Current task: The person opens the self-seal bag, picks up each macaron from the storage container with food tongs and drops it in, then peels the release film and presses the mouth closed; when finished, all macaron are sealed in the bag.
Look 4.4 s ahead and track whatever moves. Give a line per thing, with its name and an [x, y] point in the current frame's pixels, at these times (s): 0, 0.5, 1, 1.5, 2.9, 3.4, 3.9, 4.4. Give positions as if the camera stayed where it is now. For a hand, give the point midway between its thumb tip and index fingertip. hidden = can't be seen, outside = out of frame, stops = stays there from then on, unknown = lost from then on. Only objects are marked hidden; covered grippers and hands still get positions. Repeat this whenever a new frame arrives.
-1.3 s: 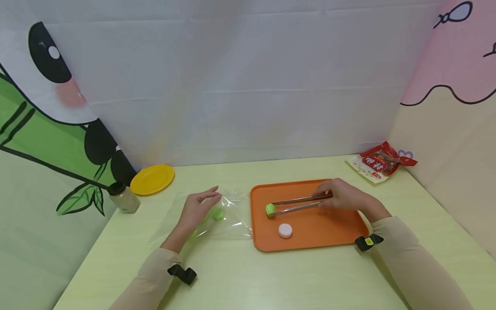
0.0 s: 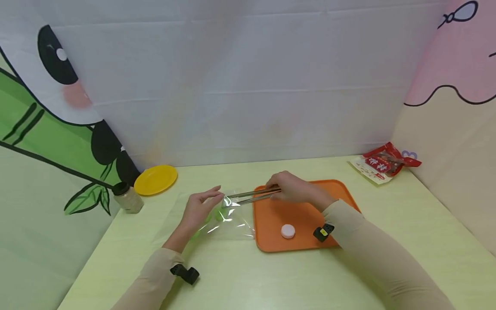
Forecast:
metal food tongs: [257, 195] [244, 198] [247, 199] [245, 195] [244, 196] [267, 197] [306, 206] [324, 219]
green macaron: [226, 202] [224, 204] [222, 205] [220, 206] stops
right hand: [261, 196] [246, 198] [252, 200] [251, 198] [246, 200] [269, 197] [311, 207] [327, 218]

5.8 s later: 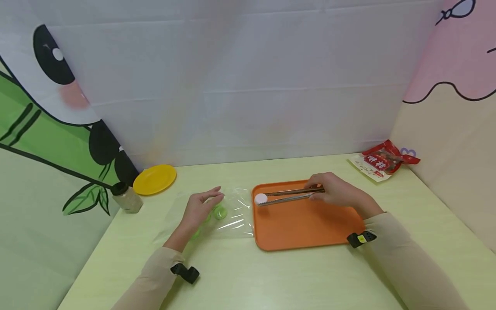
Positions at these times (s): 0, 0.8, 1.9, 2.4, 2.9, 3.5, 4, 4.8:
metal food tongs: [293, 195] [278, 195] [242, 217] [253, 215] [294, 191] [351, 187] [375, 199] [373, 213]
pale pink macaron: [261, 199] [246, 202] [210, 227] stops
right hand: [299, 194] [280, 196] [248, 215] [257, 213] [296, 194] [341, 191] [367, 206] [363, 215]

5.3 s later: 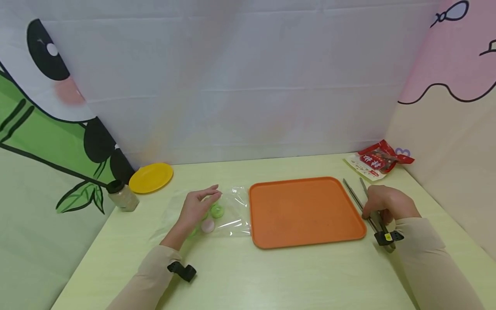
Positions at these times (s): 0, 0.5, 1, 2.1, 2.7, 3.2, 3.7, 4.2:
clear self-seal bag: [215, 214] [215, 214] [215, 214] [214, 214] [214, 214] [219, 214] [220, 212] [219, 203]
pale pink macaron: [208, 225] [208, 225] [208, 225] [208, 225] [208, 225] [208, 225] [216, 222] [223, 220]
left hand: [215, 193] [215, 193] [214, 192] [214, 191] [214, 190] [235, 186] [232, 185] [212, 175]
right hand: [360, 214] [360, 206] [318, 173] [234, 216] [230, 224] [231, 226] [231, 224] [235, 208]

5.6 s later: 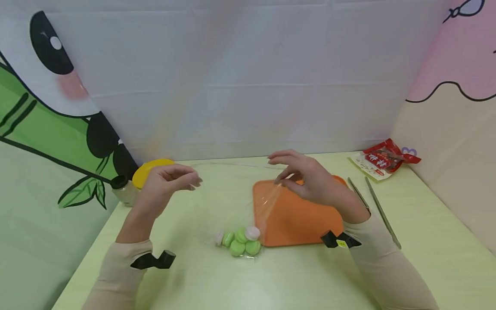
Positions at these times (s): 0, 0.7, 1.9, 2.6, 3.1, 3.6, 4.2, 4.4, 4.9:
thin release film strip: hidden hidden hidden [216, 163] [232, 151] [247, 144] [275, 135] [288, 132] [293, 128]
left hand: [190, 175] [209, 171] [209, 171] [209, 172] [203, 169] [197, 165] [195, 162] stops
right hand: [268, 174] [219, 174] [206, 166] [205, 162] [233, 138] [263, 131] [309, 132] [326, 127] [340, 122]

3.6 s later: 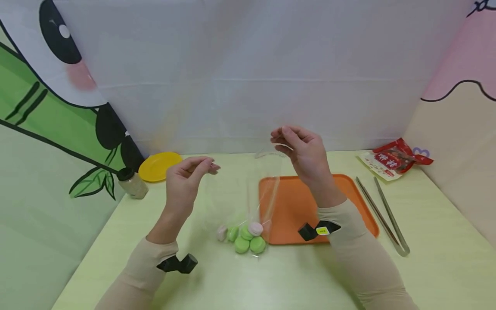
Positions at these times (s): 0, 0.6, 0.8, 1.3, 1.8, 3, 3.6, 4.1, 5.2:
clear self-seal bag: [240, 206] [241, 205] [241, 205] [240, 205] [235, 203] [231, 199] [231, 199] [232, 199] [230, 185]
pale pink macaron: [255, 228] [256, 228] [256, 229] [255, 229] [252, 226] [250, 225] [250, 223] [250, 223] [248, 198]
thin release film strip: [269, 154] hidden hidden hidden [324, 141] [310, 194] [295, 204] stops
left hand: [206, 162] [203, 159] [202, 158] [201, 158] [194, 155] [192, 155] [193, 155] [193, 156] [176, 150]
right hand: [274, 130] [321, 132] [339, 127] [354, 122] [367, 118] [320, 167] [324, 159] [258, 164] [266, 147]

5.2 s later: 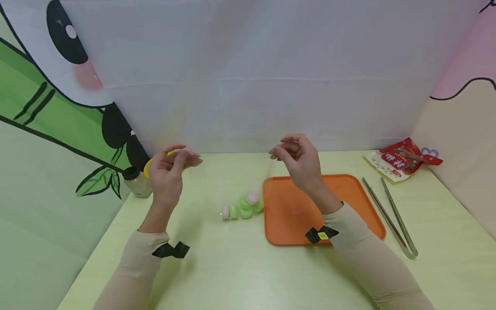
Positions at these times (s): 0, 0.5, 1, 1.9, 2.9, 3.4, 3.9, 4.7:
left hand: [181, 150] [190, 159] [182, 157] [185, 158] [185, 161] [187, 160] [187, 161] [185, 166]
right hand: [271, 147] [268, 145] [268, 149] [268, 152] [268, 154] stops

